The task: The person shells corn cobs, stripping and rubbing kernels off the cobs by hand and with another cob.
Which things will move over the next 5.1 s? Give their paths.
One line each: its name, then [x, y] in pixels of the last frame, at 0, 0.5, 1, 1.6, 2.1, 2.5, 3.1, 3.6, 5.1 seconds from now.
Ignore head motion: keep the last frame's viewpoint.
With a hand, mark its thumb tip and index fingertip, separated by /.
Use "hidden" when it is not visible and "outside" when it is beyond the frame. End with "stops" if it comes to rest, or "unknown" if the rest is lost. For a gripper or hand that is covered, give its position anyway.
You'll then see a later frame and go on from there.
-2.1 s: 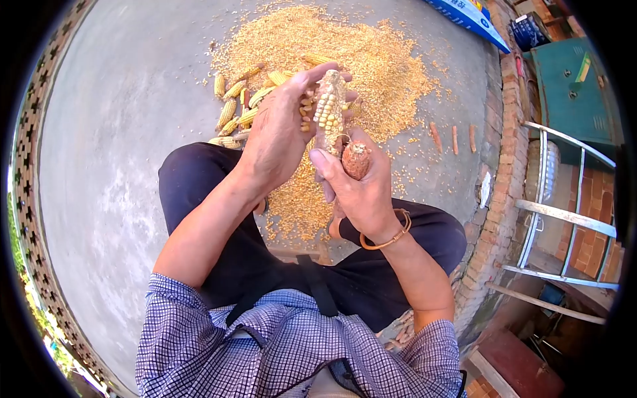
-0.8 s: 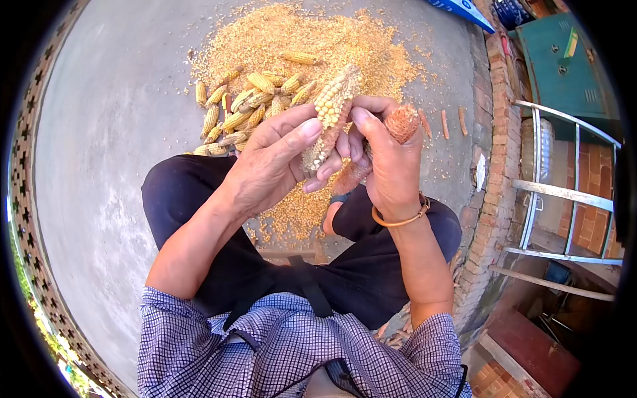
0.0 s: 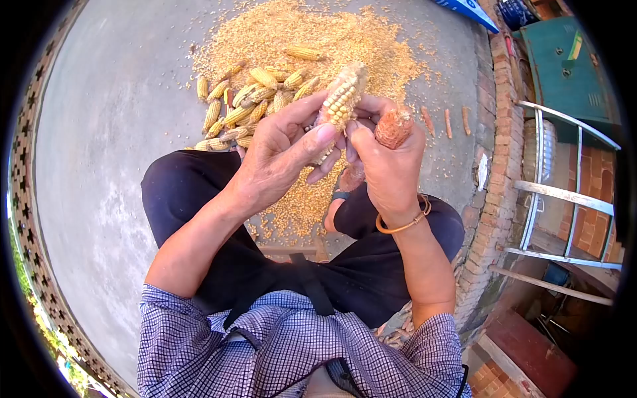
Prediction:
partly shelled corn cob: [336, 111] [332, 107] [322, 104] [330, 100] [335, 102] [308, 125] [304, 122] [336, 119] [362, 119]
bare red corn cob: [381, 141] [379, 143] [373, 143] [377, 139] [375, 141] [349, 149] [345, 152] [348, 161] [362, 160]
handful of loose corn kernels: hidden hidden hidden hidden hidden hidden hidden [283, 103] [268, 106]
left hand: [334, 120]/[348, 97] [337, 131]/[339, 90] [326, 131]/[315, 81] [325, 119]/[344, 102] [329, 113]/[341, 103] [291, 79]/[320, 61] [286, 72]/[326, 63] [214, 59]/[312, 47] [253, 92]/[301, 42]
right hand: [350, 119]/[350, 102] [350, 125]/[339, 99] [335, 125]/[333, 99] [338, 126]/[339, 105] [338, 124]/[338, 93] [312, 134]/[307, 115] [304, 134]/[305, 113] [363, 126]/[325, 98] [392, 131]/[336, 96]

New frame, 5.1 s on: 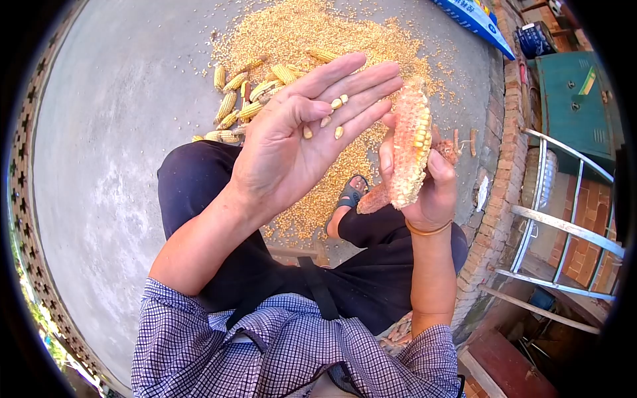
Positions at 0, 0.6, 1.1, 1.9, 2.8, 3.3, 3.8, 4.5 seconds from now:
partly shelled corn cob: [411, 142] [420, 139] [436, 119] [403, 123] [373, 130] stops
bare red corn cob: [406, 181] [430, 176] [432, 171] [427, 157] [400, 166] [394, 177] stops
handful of loose corn kernels: [329, 115] [290, 102] [415, 113] hidden hidden hidden hidden hidden
left hand: [323, 99]/[367, 56] [274, 74]/[301, 77] [410, 86]/[432, 95] [409, 77]/[419, 73] [366, 85]/[396, 96] [367, 92]/[389, 86] [367, 97]/[385, 84] [364, 100]/[389, 86]
right hand: [438, 159]/[387, 115] [438, 148]/[402, 111] [448, 127]/[435, 131] [409, 137]/[394, 112] [374, 143]/[362, 131] [383, 142]/[366, 125] [380, 139]/[367, 123] [380, 142]/[369, 119]

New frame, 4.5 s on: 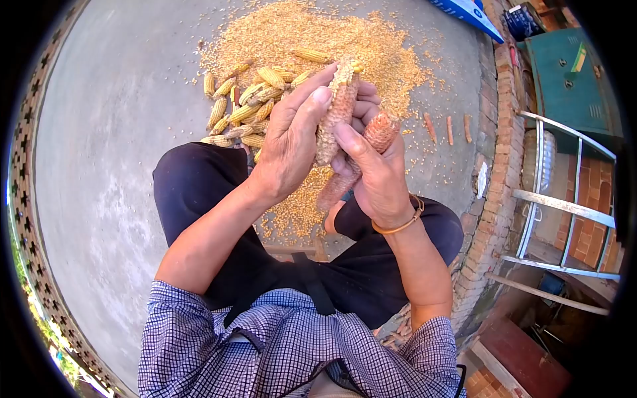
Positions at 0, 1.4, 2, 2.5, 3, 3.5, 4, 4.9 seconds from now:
partly shelled corn cob: [336, 113] [306, 126] [300, 127] [303, 125] [313, 119] [314, 114] [310, 119] [337, 102]
bare red corn cob: [358, 161] [356, 161] [347, 167] [352, 164] [355, 162] [348, 160] [349, 172] [370, 162]
left hand: [322, 87]/[351, 72] [302, 75]/[331, 74] [277, 60]/[326, 79] [283, 65]/[337, 66] [331, 105]/[340, 69] [324, 103]/[324, 66] [293, 72]/[308, 70] [290, 66]/[304, 58]
right hand: [341, 125]/[332, 106] [307, 160]/[312, 132] [305, 163]/[309, 137] [308, 160]/[314, 132] [314, 157]/[311, 121] [312, 153]/[307, 123] [328, 143]/[312, 135] [353, 126]/[335, 109]

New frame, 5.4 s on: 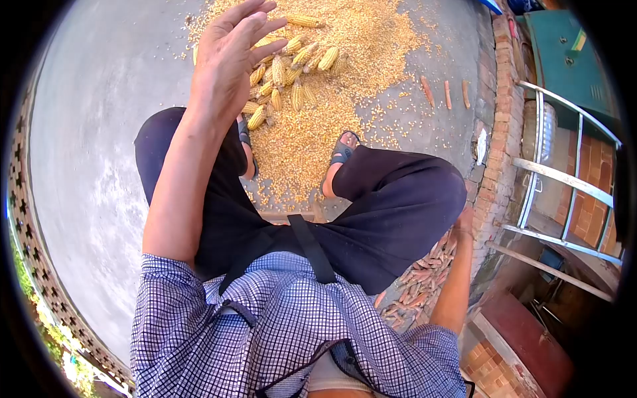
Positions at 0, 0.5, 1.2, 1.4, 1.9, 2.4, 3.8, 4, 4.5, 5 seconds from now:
bare red corn cob: [460, 223] [421, 161] [343, 72] [334, 76] [325, 65] [325, 71] [403, 48] [411, 47] [406, 48] [400, 50]
full yellow corn ear: [328, 58] [328, 58] [328, 58] [328, 58] [328, 53] [316, 68] outside outside outside outside
left hand: [261, 10]/outside outside outside outside outside outside outside [307, 8]/[317, 1] [325, 53]/[321, 9] [305, 46]/[310, 1]
right hand: [454, 199]/[453, 204] [470, 233]/[471, 238] [335, 72]/[340, 71] [325, 74]/[332, 71] [317, 67]/[327, 53] [313, 72]/[318, 64] [378, 19]/outside [390, 18]/outside [391, 21]/outside [387, 26]/outside

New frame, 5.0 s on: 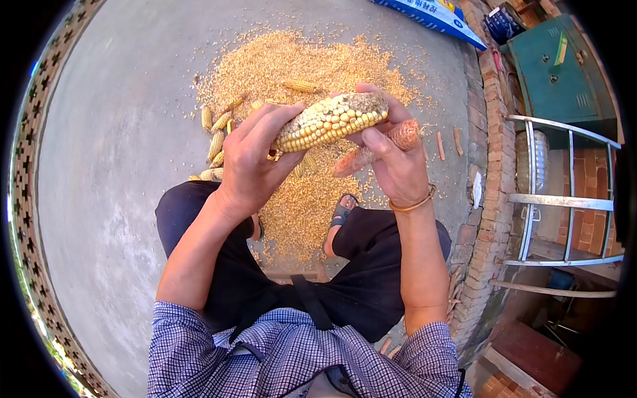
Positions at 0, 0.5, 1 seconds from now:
full yellow corn ear: [326, 122] [328, 129] [322, 139]
left hand: [300, 146]/[302, 108] [303, 153]/[303, 110] [317, 160]/[312, 123]
right hand: [366, 130]/[357, 87] [359, 139]/[357, 91] [344, 154]/[344, 103]

